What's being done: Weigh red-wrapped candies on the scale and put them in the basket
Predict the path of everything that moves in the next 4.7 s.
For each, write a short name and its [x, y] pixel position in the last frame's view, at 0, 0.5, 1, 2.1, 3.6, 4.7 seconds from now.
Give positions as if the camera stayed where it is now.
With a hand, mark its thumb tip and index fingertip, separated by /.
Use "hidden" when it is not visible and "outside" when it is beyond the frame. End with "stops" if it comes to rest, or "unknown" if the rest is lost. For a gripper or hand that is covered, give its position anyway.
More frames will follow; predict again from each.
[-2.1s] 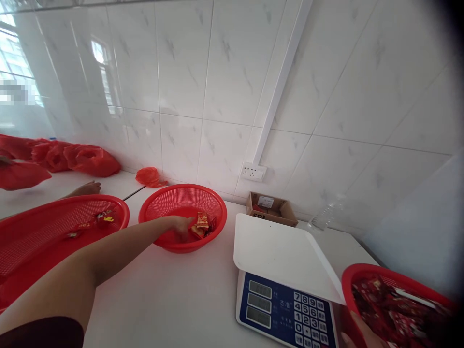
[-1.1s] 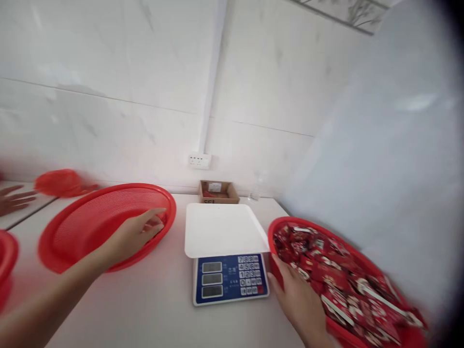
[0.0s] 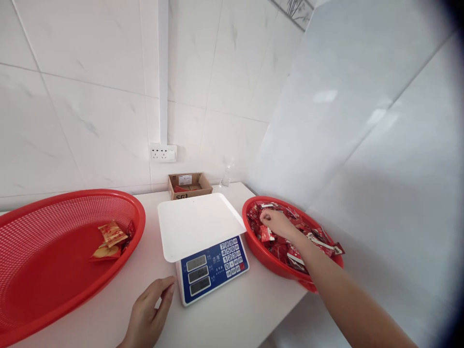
small bright red candy: [266, 233] [187, 221] stops
large red candy packet: hidden hidden hidden [259, 205] [206, 235] [197, 236]
right hand: [265, 220]/[262, 223] [227, 199]/[225, 196] [254, 237]/[249, 227] [266, 208]/[264, 211] [200, 221]/[204, 206] [266, 227]/[259, 225]

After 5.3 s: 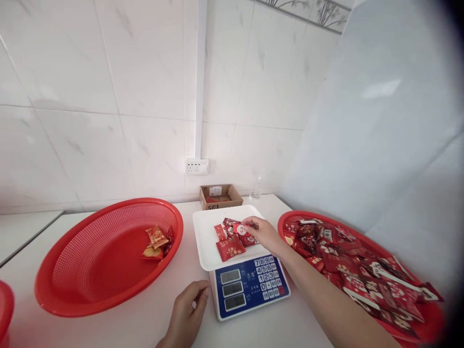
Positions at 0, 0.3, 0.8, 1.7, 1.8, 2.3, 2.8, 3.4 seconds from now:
red candy with round logo: [241, 229] [258, 223] hidden hidden hidden hidden hidden hidden
right hand: [245, 227]/[242, 225] [263, 222]/[260, 220] unknown

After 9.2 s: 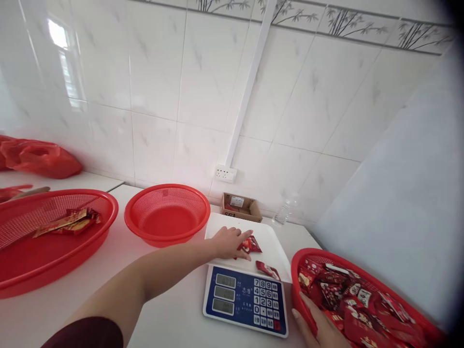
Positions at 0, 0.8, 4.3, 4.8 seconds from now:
round red plastic basket: [167, 214] [167, 214] [167, 214] [158, 205]
left hand: [254, 262]/[252, 232] [216, 220]/[211, 216] [190, 221]/[193, 217] [199, 276]/[202, 278]

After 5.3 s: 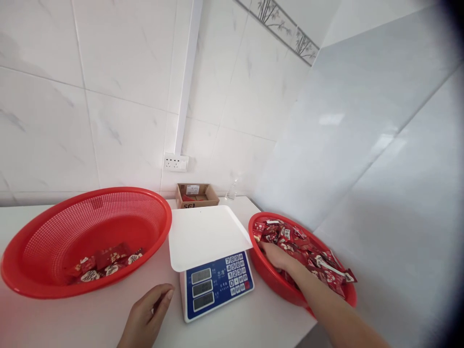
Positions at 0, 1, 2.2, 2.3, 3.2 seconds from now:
left hand: [173, 295]/[175, 292] [133, 272]/[119, 255] [155, 283]/[164, 279] [157, 282]/[164, 279] [158, 280]/[164, 278]
right hand: [260, 246]/[256, 247] [257, 242]/[251, 233] unknown

